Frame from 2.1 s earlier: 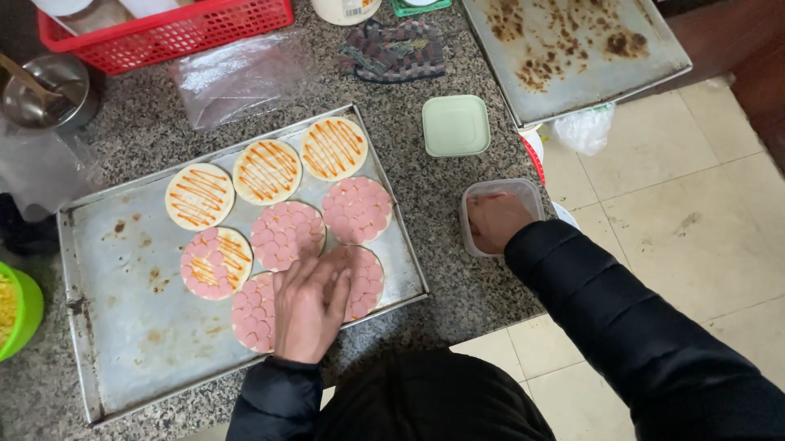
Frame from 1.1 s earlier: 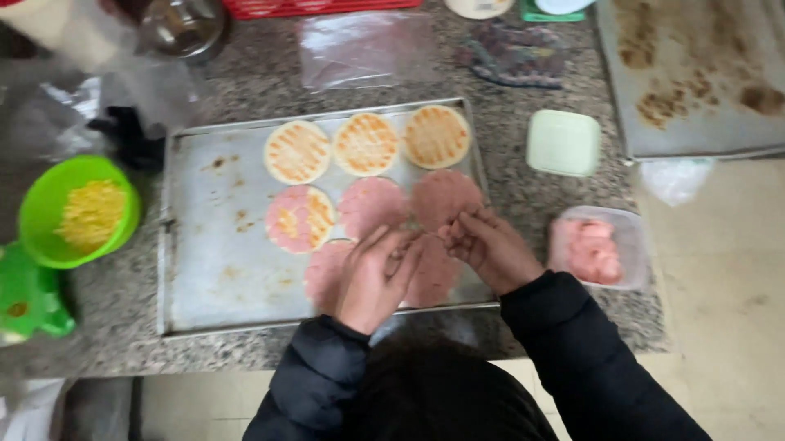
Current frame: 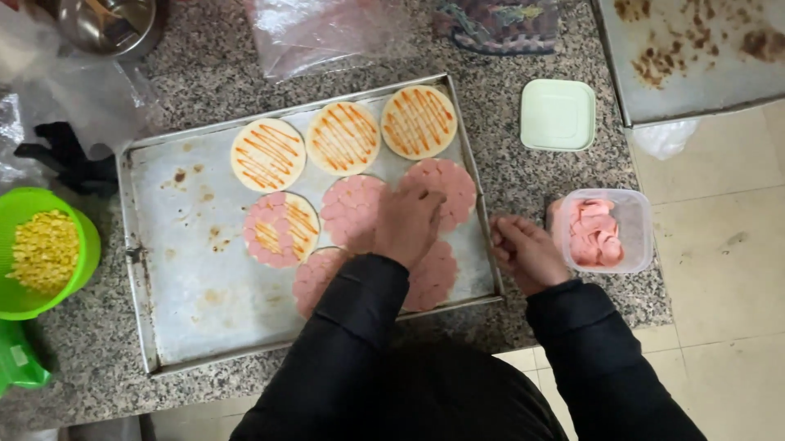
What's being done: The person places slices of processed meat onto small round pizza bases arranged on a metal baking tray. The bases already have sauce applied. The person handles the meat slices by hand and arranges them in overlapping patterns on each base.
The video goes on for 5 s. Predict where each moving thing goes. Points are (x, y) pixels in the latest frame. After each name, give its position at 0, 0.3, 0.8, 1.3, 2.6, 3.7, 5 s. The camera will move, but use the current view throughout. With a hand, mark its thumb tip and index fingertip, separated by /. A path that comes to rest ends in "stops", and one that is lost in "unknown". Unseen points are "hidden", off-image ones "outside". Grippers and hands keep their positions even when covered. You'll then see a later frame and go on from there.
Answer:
handful of pink meat slices: (503, 244) (502, 242) (497, 242) (401, 256) (322, 246) (298, 248) (301, 245)
left hand: (442, 204)/(446, 199) (449, 203)/(454, 198) (434, 206)/(438, 203) (393, 248)/(396, 236) (267, 229)/(263, 234) (245, 248)/(242, 253) (276, 248)/(275, 243)
right hand: (499, 218)/(495, 225) (501, 214)/(493, 224) (495, 216)/(485, 222) (400, 237)/(391, 243) (320, 228)/(312, 239) (292, 245)/(288, 235) (304, 235)/(298, 238)

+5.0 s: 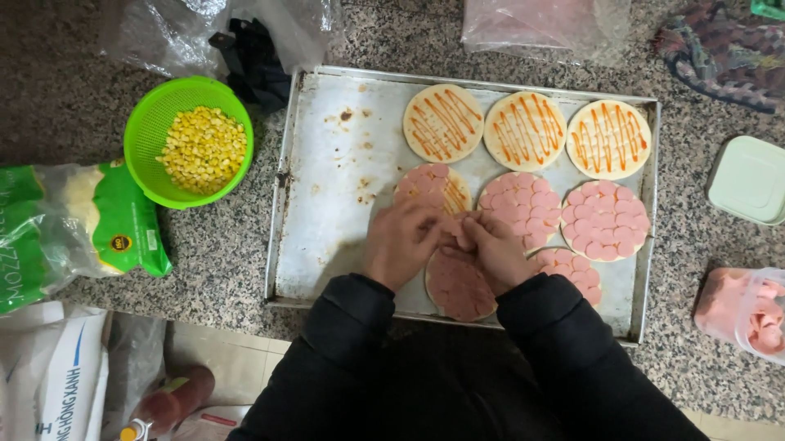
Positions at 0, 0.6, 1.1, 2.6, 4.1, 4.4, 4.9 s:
handful of pink meat slices: (455, 227) (469, 221) (454, 220) (474, 240) (498, 218) (484, 232) (488, 223)
left hand: (446, 224)/(443, 218) (413, 187)/(404, 190) (441, 202)/(432, 206) (467, 232)/(463, 224) (457, 185)/(452, 189) (488, 226)/(484, 220) (489, 225)/(479, 232)
right hand: (465, 218)/(452, 218) (469, 215)/(466, 211) (457, 213)/(453, 214) (472, 238)/(463, 227) (499, 213)/(491, 214) (484, 228)/(476, 226) (493, 216)/(485, 221)

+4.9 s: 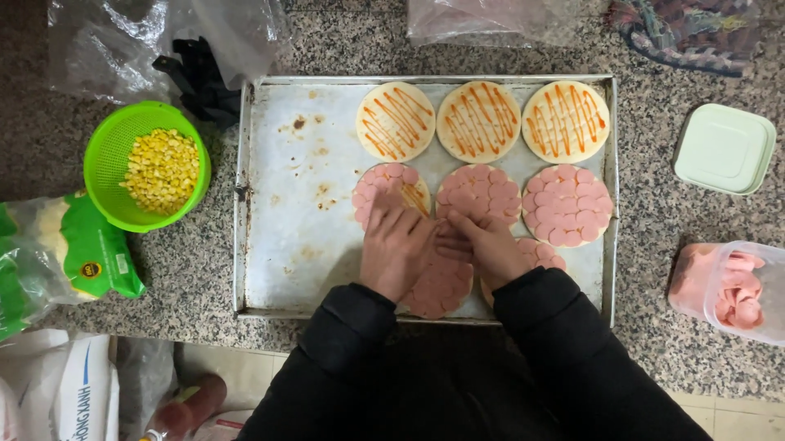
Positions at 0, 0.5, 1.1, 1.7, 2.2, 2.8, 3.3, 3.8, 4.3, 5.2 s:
handful of pink meat slices: (445, 220) (450, 220) (461, 211) (451, 214) hidden hidden hidden hidden hidden hidden
left hand: (436, 225)/(428, 233) (441, 224)/(436, 225) (425, 184)/(413, 193) (446, 202)/(432, 207) (432, 203)/(424, 206) (420, 197)/(411, 205) (449, 231)/(434, 235) (564, 278)/(552, 277) (594, 291)/(583, 294) (595, 294)/(580, 297)
right hand: (448, 214)/(443, 219) (452, 207)/(453, 211) (463, 201)/(466, 209) (454, 203)/(450, 206) (462, 208)/(453, 209) (469, 207)/(456, 208) (606, 236)/(597, 234) (718, 299)/(714, 276) (724, 297)/(709, 269) outside/(756, 251)

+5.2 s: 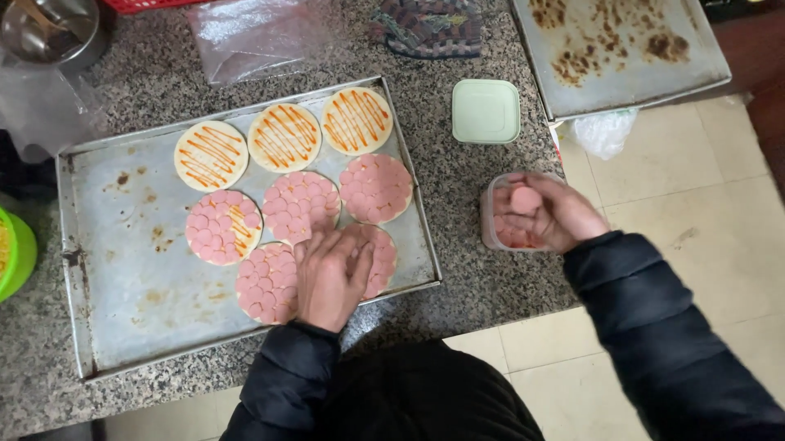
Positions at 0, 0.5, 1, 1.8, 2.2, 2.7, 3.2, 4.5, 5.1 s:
handful of pink meat slices: (525, 201) (326, 255) (267, 255) (277, 242) (274, 251) (297, 240) (278, 233) (278, 241) (265, 237)
left hand: (374, 248)/(364, 255) (305, 253)/(301, 239) (240, 245)/(237, 248) (223, 239)/(230, 234) (236, 244)/(234, 240) (255, 235)/(253, 237) (249, 227)/(240, 236) (245, 243)/(243, 247) (243, 235)/(242, 236)
right hand: (528, 178)/(507, 180) (320, 238)/(304, 236) (258, 250)/(256, 247) (268, 237)/(271, 234) (262, 241)/(265, 249) (288, 227)/(290, 235) (268, 227)/(270, 222) (274, 234)/(274, 234) (258, 233)/(266, 228)

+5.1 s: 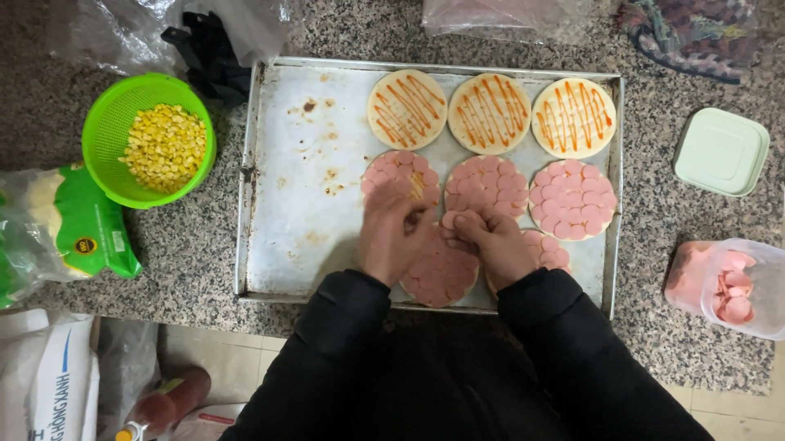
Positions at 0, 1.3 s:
left hand: (438, 215)/(429, 212) (443, 181)/(434, 191)
right hand: (453, 217)/(454, 211) (469, 203)/(451, 197)

